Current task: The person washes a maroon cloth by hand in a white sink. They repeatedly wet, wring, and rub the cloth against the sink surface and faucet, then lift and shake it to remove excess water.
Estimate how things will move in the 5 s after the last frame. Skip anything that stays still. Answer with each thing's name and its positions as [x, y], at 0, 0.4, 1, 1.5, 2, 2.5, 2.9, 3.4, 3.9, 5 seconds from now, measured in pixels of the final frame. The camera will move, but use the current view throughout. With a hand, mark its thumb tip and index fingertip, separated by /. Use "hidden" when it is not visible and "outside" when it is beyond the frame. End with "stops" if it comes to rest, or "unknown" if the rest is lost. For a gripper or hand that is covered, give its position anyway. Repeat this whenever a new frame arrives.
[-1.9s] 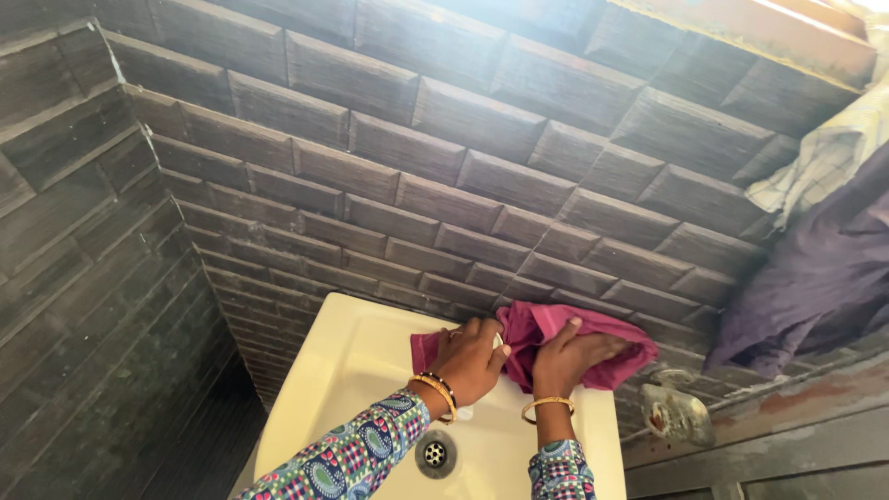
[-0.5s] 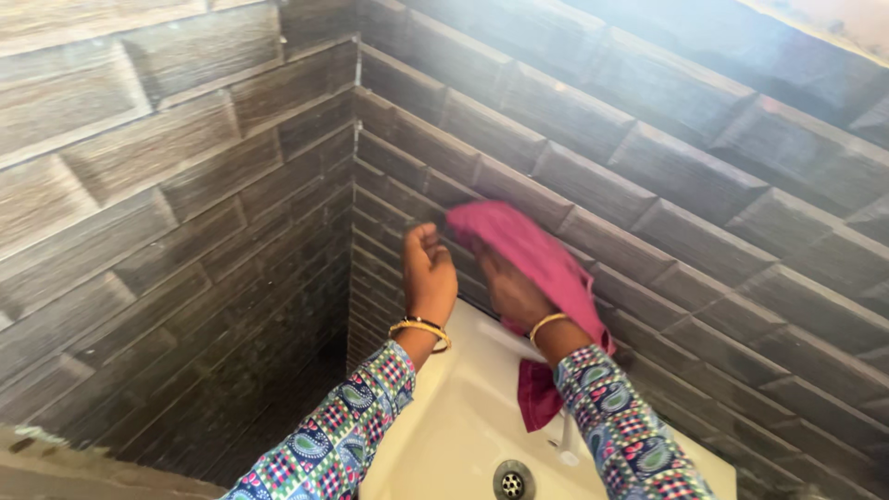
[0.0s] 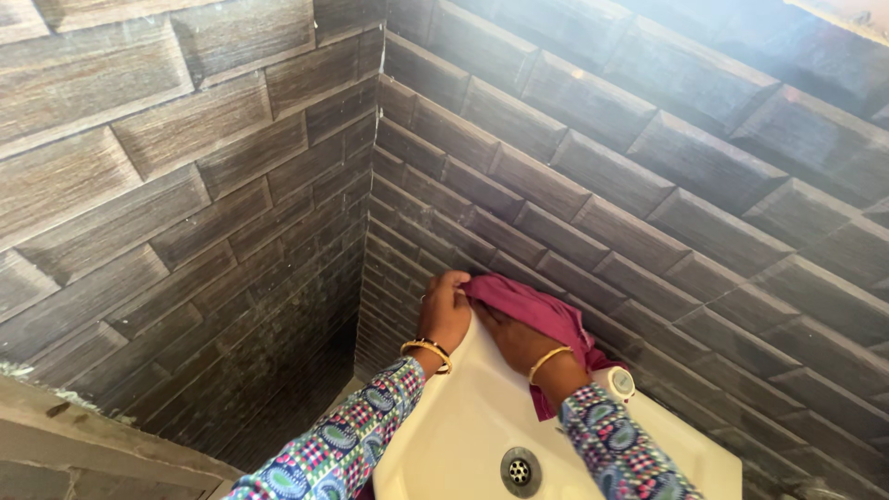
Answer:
maroon cloth: [545, 319] [558, 354] [554, 343] [539, 370] [562, 368] [617, 405] [602, 404] [612, 415] [581, 382] [472, 311]
left hand: [458, 292]/[463, 277] [463, 302]/[468, 283] [474, 321]/[475, 288] [478, 323]/[476, 300] [483, 326]/[481, 313] [480, 329]/[480, 315] [481, 336]/[482, 318] [572, 384]/[591, 373] [524, 325]/[522, 326] [411, 284]/[408, 275]
right hand: [496, 327]/[472, 298] [540, 365]/[519, 327] [520, 359]/[490, 306] [503, 352]/[502, 329] [563, 358]/[580, 352] [659, 417]/[679, 426] [638, 382]/[642, 423] [660, 424]/[658, 411] [654, 438]/[645, 419] [511, 360]/[514, 339]

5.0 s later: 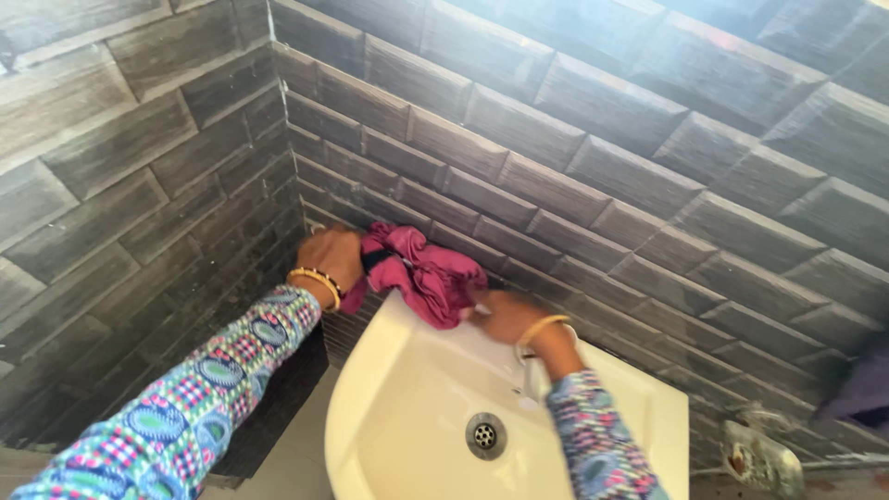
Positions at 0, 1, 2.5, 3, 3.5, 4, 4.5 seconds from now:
maroon cloth: [421, 274] [476, 303] [529, 307] [513, 301] [497, 283] [534, 285] [534, 290]
left hand: [355, 255]/[352, 247] [520, 340]/[495, 302] [548, 234]/[566, 216] [524, 243]/[524, 231] [492, 216]/[483, 195] [538, 238]/[556, 202] [593, 300]/[619, 269]
right hand: [464, 315]/[469, 295] [558, 330]/[561, 304] [576, 255]/[581, 228] [566, 250]/[581, 238] [492, 231]/[498, 192] [588, 227]/[597, 191] [598, 284]/[609, 270]

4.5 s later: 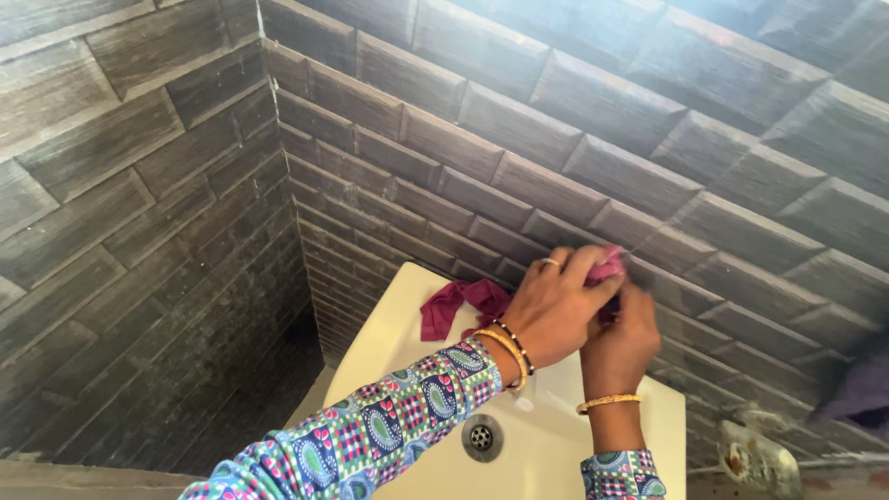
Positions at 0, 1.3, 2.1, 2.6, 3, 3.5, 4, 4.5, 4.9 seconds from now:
maroon cloth: [535, 299] [698, 341] [604, 389] [613, 403] [620, 390] [607, 448] [578, 429] [583, 443] [570, 444]
left hand: [594, 310]/[621, 279] [587, 337]/[606, 331] [562, 352]/[565, 345] [570, 352]/[571, 347] [591, 345]/[573, 346] [589, 348]/[579, 344] [586, 337]/[574, 335] [572, 338]/[573, 333] [570, 340]/[564, 315]
right hand: [599, 294]/[610, 280] [794, 332]/[829, 345] [614, 379]/[609, 347] [647, 403]/[667, 384] [555, 394]/[576, 352] [582, 467]/[629, 407] [536, 409]/[567, 351] [598, 397]/[611, 361] [559, 354]/[553, 336]

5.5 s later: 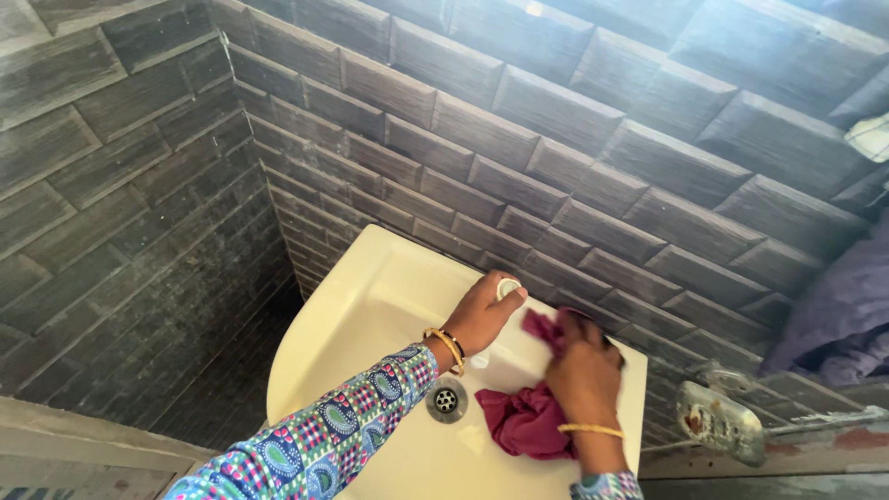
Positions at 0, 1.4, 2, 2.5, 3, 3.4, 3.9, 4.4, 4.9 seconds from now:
maroon cloth: [535, 406] [535, 424] [505, 403] [503, 376] [498, 365] [500, 368] [483, 381] [499, 371] [491, 388]
left hand: [521, 294]/[512, 288] [518, 293]/[509, 291] [509, 296]/[512, 295] [491, 300]/[509, 283] [482, 315]/[490, 264] [483, 313]/[488, 267] [481, 312]/[493, 281] [485, 314]/[491, 274] [472, 306]/[484, 269]
right hand: [560, 357]/[562, 312] [560, 380]/[587, 341] [491, 396]/[491, 351] [516, 315]/[533, 272] [518, 283]/[506, 272] [534, 277]/[520, 273] [473, 309]/[478, 284] [529, 283]/[516, 270] [532, 300]/[515, 305]

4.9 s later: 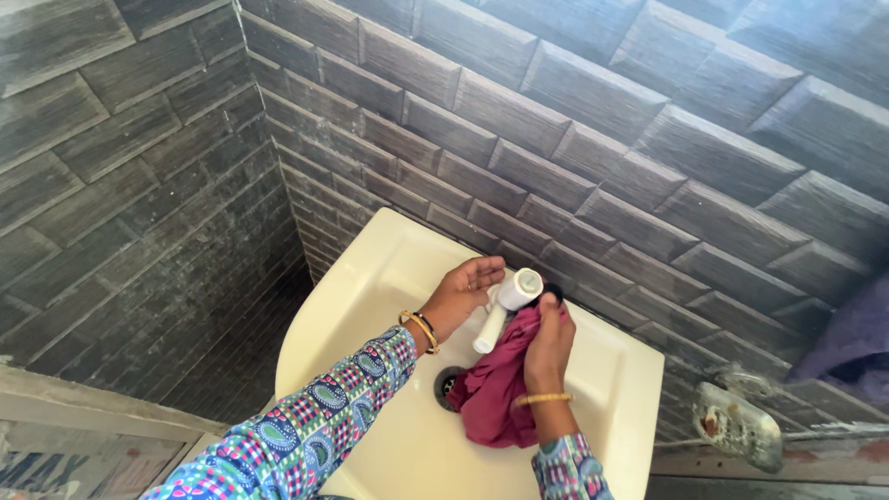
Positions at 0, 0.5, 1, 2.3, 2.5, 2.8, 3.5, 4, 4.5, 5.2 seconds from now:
maroon cloth: [503, 382] [486, 404] [482, 415] [478, 416] [486, 413] [487, 414] [490, 401] [482, 413] [473, 416] [444, 369]
left hand: [487, 299]/[500, 262] [485, 294]/[501, 265] [495, 307]/[514, 281] [490, 302]/[514, 281] [489, 304]/[512, 283] [491, 304]/[511, 287] [504, 312]/[514, 279] [506, 313]/[514, 282] [506, 312]/[513, 278] [431, 353]/[453, 348]
right hand: [549, 295]/[531, 300] [491, 352]/[524, 302] [498, 381]/[513, 331] [490, 376]/[505, 325] [500, 352]/[516, 315] [501, 356]/[513, 316] [506, 335]/[517, 305] [500, 347]/[511, 320] [488, 371]/[490, 337] [450, 332]/[451, 282]

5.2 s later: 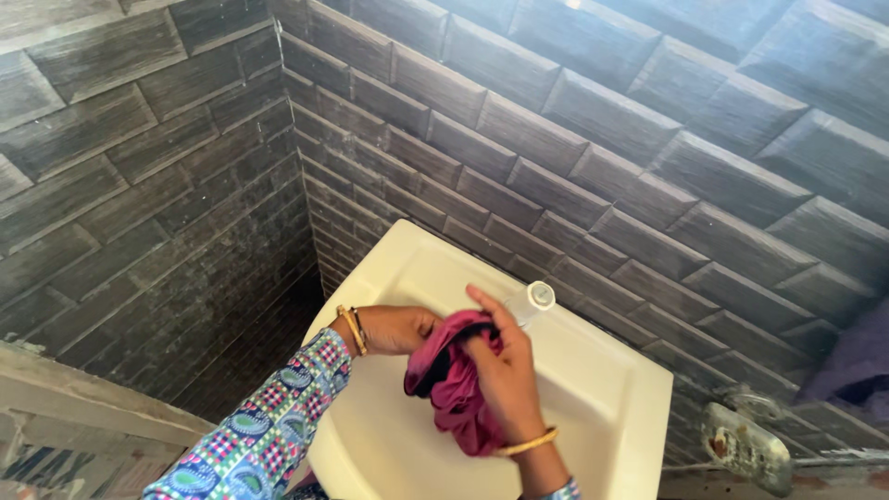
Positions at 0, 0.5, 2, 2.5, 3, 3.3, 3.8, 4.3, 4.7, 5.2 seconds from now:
maroon cloth: [456, 378] [446, 353] [456, 362] [456, 367] [457, 369] [456, 362] [454, 368] [452, 372] [457, 374] [455, 378]
left hand: [442, 362]/[464, 358] [482, 276]/[489, 272] [488, 335]/[499, 311] [480, 342]/[500, 306] [473, 348]/[493, 329] [474, 354]/[494, 333] [472, 344]/[491, 324] [483, 338]/[501, 301] [468, 354]/[494, 324] [499, 340]/[509, 307]
right hand: [464, 340]/[466, 292] [553, 265]/[536, 256] [547, 269]/[530, 266] [546, 270]/[531, 267] [549, 273]/[533, 271] [549, 274]/[534, 270] [551, 276]/[536, 272] [549, 275]/[533, 269] [547, 277]/[534, 272] [573, 276]/[538, 272]

